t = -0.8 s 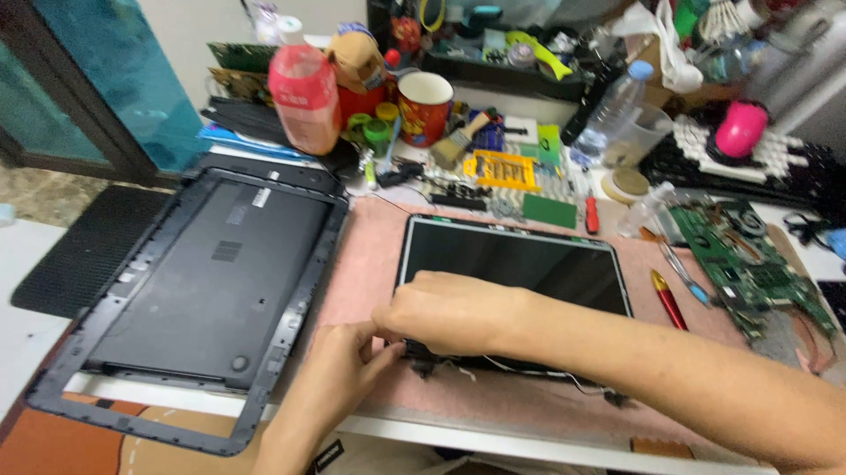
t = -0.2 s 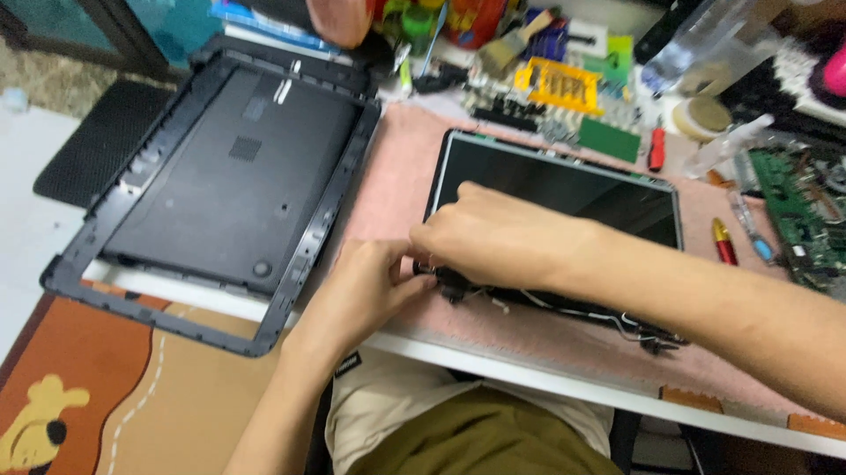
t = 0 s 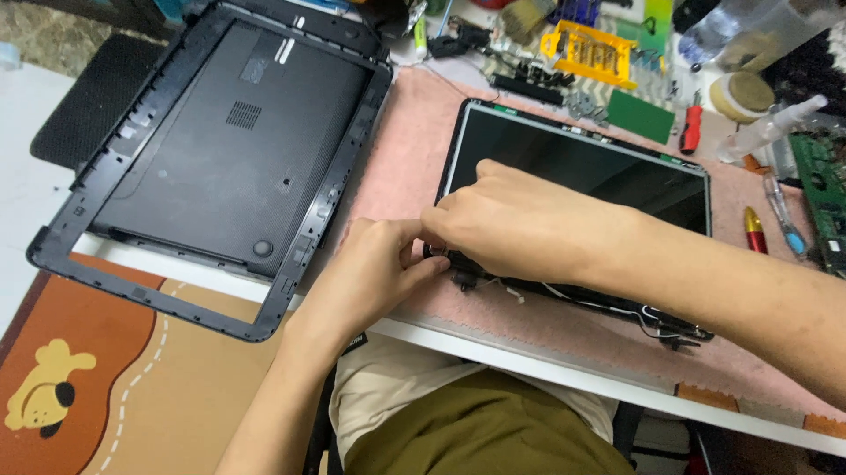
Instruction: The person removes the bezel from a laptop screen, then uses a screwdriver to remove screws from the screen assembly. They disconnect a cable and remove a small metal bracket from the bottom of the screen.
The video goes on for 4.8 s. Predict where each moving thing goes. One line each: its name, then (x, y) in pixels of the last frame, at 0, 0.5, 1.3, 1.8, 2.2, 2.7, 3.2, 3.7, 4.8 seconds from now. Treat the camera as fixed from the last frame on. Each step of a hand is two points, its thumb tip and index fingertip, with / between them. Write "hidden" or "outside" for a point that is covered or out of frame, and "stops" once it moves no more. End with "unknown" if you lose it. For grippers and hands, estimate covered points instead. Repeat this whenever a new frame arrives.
thin white antenna wire: (560, 294) (562, 288) (555, 280) (550, 275) (532, 272) (552, 280) (542, 281) (550, 286) hidden
left hand: (441, 267)/(441, 253) (442, 265)/(442, 256) (450, 254)/(417, 270) (451, 256)/(441, 254) (453, 248)/(424, 244) (388, 176)/(386, 193) (383, 180)/(393, 191) (360, 182)/(400, 164) (396, 197)/(397, 157)
right hand: (453, 246)/(458, 241) (472, 238)/(469, 247) (461, 240)/(469, 246) (470, 211)/(495, 208) (468, 210)/(499, 205) (458, 236)/(487, 231) (441, 233)/(475, 231) (445, 234)/(468, 236) (467, 232)/(475, 241)

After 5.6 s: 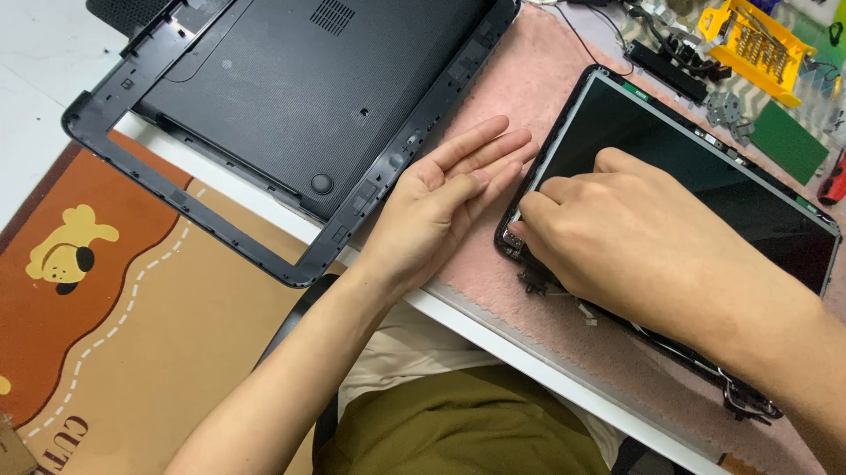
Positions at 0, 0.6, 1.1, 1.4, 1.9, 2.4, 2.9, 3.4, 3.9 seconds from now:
left hand: (490, 182)/(508, 125) (471, 154)/(497, 116) (469, 166)/(506, 125) (461, 137)/(506, 125) (451, 135)/(496, 135) stops
right hand: (545, 234)/(565, 247) (510, 232)/(556, 243) (511, 240)/(546, 246) (531, 242)/(548, 244) (530, 236)/(543, 235) (543, 241)/(559, 244) (545, 227)/(558, 246) (494, 260)/(564, 219) (502, 228)/(558, 225)

